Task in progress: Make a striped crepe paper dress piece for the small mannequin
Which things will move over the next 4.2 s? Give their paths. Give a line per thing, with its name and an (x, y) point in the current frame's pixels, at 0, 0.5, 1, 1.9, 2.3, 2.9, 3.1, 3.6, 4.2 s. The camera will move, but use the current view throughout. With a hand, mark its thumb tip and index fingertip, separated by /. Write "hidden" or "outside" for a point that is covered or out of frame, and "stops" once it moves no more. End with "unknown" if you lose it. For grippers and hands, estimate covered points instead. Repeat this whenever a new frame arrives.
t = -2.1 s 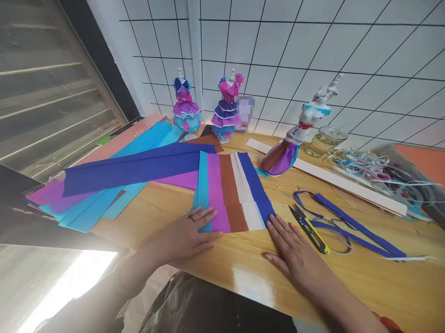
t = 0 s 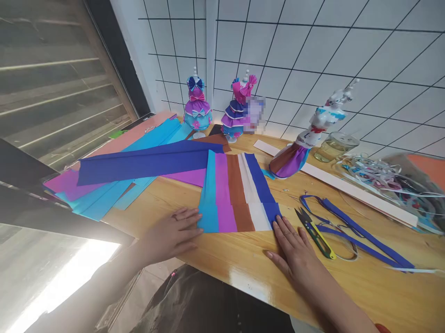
striped crepe paper sheet: (237, 192) (237, 192) (236, 191) (227, 205) (228, 201) stops
yellow and black thread snips: (316, 234) (316, 234) (316, 234) (316, 234) (316, 234) (316, 234) (316, 234) (311, 225) (326, 242)
left hand: (194, 245)/(204, 232) (208, 209)/(217, 198) unknown
right hand: (267, 251)/(270, 224) (282, 241)/(276, 226) (278, 200)/(269, 188) (256, 173)/(247, 168) (308, 207)/(300, 200) (284, 254)/(269, 245) (291, 260)/(276, 248) (320, 246)/(310, 230) (336, 258)/(328, 240)

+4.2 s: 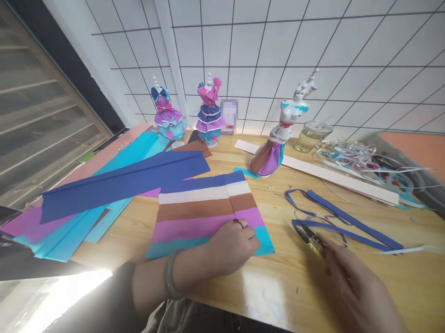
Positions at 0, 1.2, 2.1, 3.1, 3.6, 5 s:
striped crepe paper sheet: (207, 209) (230, 220) (232, 222) (237, 220) (239, 226) (225, 217)
left hand: (248, 248)/(246, 252) (245, 243)/(238, 204) (227, 242)/(234, 214) (257, 178)/(256, 178) (261, 184)/(264, 174) (193, 154)/(195, 147)
right hand: (326, 258)/(317, 238) (298, 246)/(299, 257) (301, 260)/(301, 245) (305, 266)/(311, 242) (303, 280)/(299, 257) (298, 267)/(283, 253)

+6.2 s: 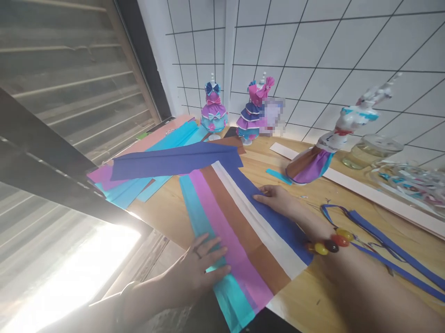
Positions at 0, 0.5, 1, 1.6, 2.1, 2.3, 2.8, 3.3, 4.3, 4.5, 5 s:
striped crepe paper sheet: (236, 227) (258, 212) (254, 208) (252, 200) (252, 190) stops
left hand: (212, 276)/(230, 268) (220, 236)/(231, 234) (212, 223)/(227, 219) (216, 229)/(228, 229) (217, 222)/(223, 225) (220, 214)/(217, 221) (222, 207)/(217, 214) (222, 210)/(223, 193) (221, 211)/(222, 189) (222, 211)/(222, 189) (221, 211)/(218, 187)
right hand: (253, 196)/(257, 199) (287, 194)/(290, 203) (303, 216)/(298, 207) (297, 255)/(283, 235) (302, 235)/(292, 232) (297, 227)/(300, 238) (293, 221)/(312, 238) (293, 221)/(305, 234) (292, 221)/(299, 229) (292, 220)/(294, 214) (293, 220)/(297, 204)

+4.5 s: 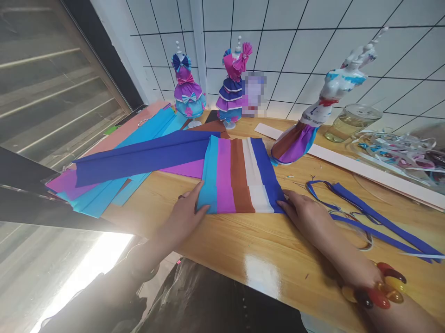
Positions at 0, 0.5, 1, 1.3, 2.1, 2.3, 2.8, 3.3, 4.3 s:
left hand: (208, 204)/(206, 181) (207, 205)/(201, 179) (207, 206)/(203, 181) (206, 207)/(210, 187) (214, 217)/(233, 212) (214, 217)/(231, 213) (216, 218)/(228, 213) (217, 219)/(227, 213) (210, 217)/(227, 213)
right hand: (280, 202)/(282, 195) (281, 202)/(284, 186) (283, 206)/(271, 189) (272, 210)/(250, 198) (268, 214)/(240, 209) (268, 214)/(238, 212) (270, 213)/(241, 210) (269, 235)/(249, 217) (263, 246)/(277, 213)

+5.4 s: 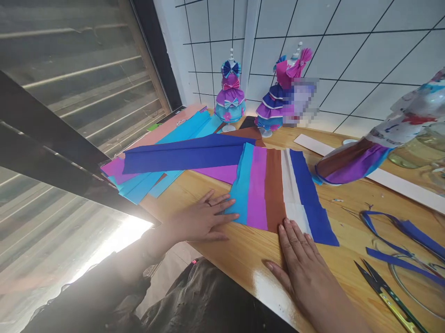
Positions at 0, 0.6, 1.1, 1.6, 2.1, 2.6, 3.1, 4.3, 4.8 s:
left hand: (226, 240)/(239, 217) (238, 253)/(250, 222) (236, 250)/(249, 226) (231, 245)/(246, 224) (253, 256)/(266, 221) (258, 253)/(267, 217) (248, 222)/(254, 190) unknown
right hand: (265, 264)/(281, 227) (258, 260)/(270, 226) (264, 268)/(273, 231) (300, 271)/(314, 242) (272, 239)/(287, 212) (278, 238)/(292, 212) (280, 240)/(291, 214) (268, 254)/(274, 221) (290, 266)/(303, 233)

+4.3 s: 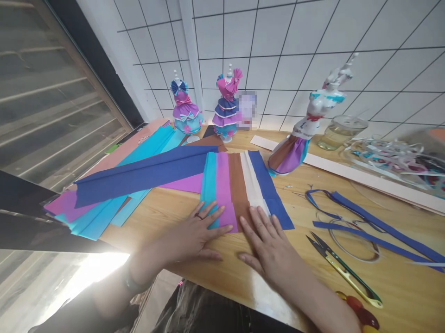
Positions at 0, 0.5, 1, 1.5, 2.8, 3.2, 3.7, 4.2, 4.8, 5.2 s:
yellow and black thread snips: (343, 269) (343, 269) (343, 269) (343, 269) (343, 269) (343, 269) (343, 269) (343, 269) (340, 265) (331, 255)
narrow blue crepe paper strip: (367, 238) (367, 238) (367, 238) (367, 238) (367, 238) (367, 238) (351, 230) (379, 255) (420, 304) (420, 304)
right hand: (239, 253)/(241, 220) (259, 259)/(266, 224) (240, 263)/(244, 226) (258, 260)/(263, 228) (274, 262)/(284, 227) (350, 244)/(345, 223) (363, 235)/(355, 230) (352, 246)/(344, 241) (388, 295)/(344, 262) (367, 289)/(330, 263)

